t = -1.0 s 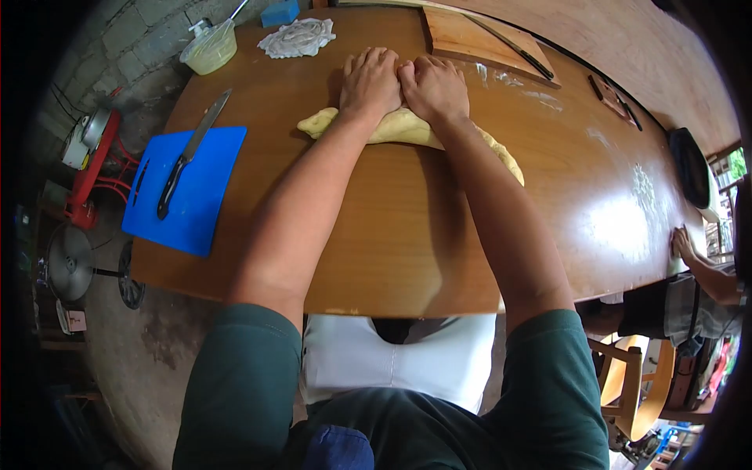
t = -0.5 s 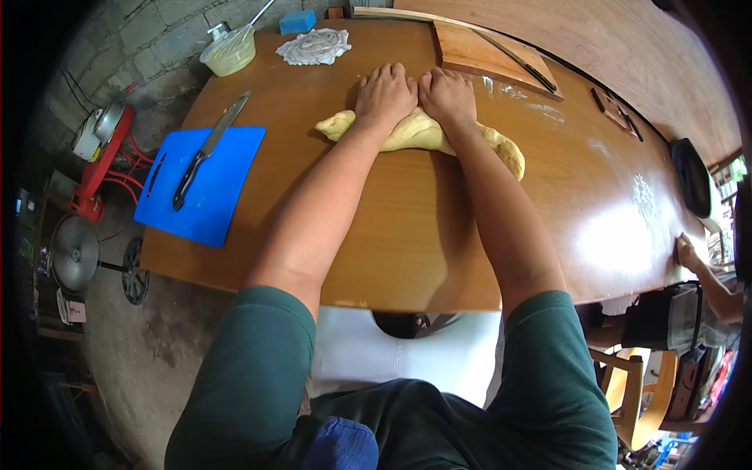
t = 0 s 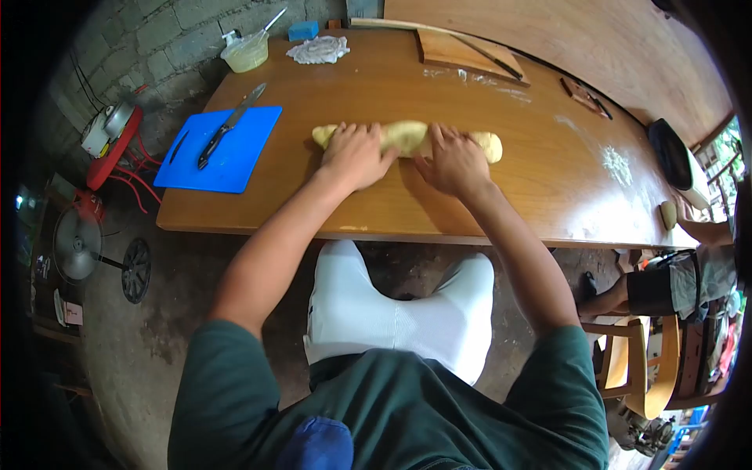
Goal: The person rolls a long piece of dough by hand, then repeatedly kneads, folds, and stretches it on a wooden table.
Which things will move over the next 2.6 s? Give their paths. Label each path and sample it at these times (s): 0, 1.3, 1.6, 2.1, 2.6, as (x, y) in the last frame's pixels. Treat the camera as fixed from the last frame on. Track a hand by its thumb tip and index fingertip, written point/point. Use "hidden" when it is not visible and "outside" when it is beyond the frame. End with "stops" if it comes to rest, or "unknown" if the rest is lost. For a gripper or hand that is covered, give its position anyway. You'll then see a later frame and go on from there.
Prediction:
long roll of yellow dough: (407, 137) (436, 149) (432, 128) (427, 102) (433, 122)
left hand: (390, 152)/(371, 138) (440, 175)/(429, 138) (439, 97)/(424, 81) (434, 59)/(427, 58) (432, 113)/(414, 100)
right hand: (420, 143)/(436, 128) (443, 165)/(464, 140) (439, 106)/(458, 99) (438, 64)/(443, 68) (441, 111)/(449, 107)

